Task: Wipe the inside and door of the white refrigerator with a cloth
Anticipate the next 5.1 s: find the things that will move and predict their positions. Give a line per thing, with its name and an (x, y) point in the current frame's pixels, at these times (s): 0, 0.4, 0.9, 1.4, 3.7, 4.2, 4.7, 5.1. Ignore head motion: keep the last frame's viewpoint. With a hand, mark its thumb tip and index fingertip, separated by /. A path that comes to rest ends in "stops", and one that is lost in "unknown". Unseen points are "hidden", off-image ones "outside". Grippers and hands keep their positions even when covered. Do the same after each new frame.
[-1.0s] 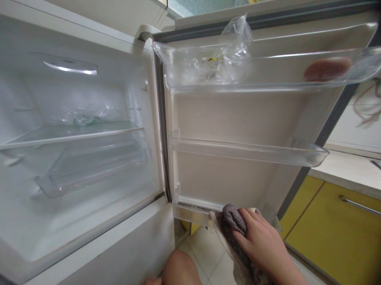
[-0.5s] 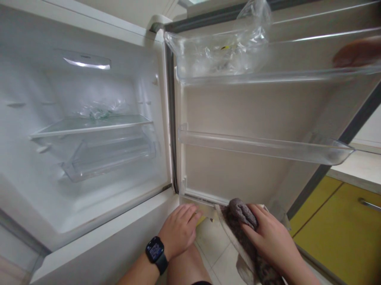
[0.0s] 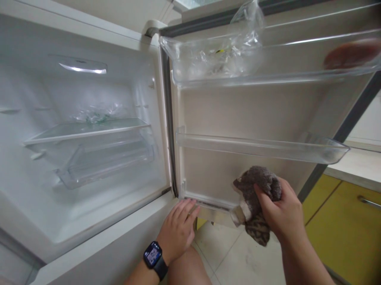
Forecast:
gray-brown patterned cloth: (256, 199) (214, 170) (189, 189) (180, 183) hidden hidden hidden hidden
white refrigerator door: (253, 119) (253, 119) (253, 119) (253, 119) (277, 146) (288, 159) (302, 175) (239, 158)
left hand: (187, 225)/(201, 207) (185, 219)/(196, 202) (184, 219)/(191, 205) (181, 219)/(183, 208) unknown
right hand: (260, 186)/(264, 178) (218, 157)/(223, 148) (186, 177)/(187, 175) (180, 172)/(181, 166) unknown

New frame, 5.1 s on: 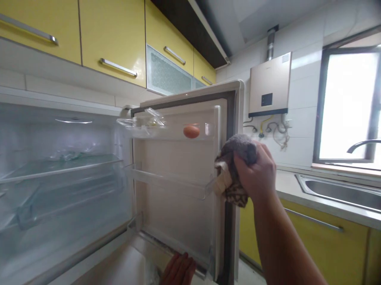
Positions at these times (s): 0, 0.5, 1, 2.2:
gray-brown patterned cloth: (235, 168) (231, 151) (227, 137) (159, 143)
white refrigerator door: (179, 178) (184, 176) (186, 175) (193, 172)
left hand: (190, 277)/(194, 263) (204, 255)/(207, 237) (210, 237)/(210, 228) (192, 235)/(192, 218)
right hand: (238, 153)/(241, 145) (230, 140)/(235, 139) (226, 128)/(230, 126) (155, 140)/(154, 130)

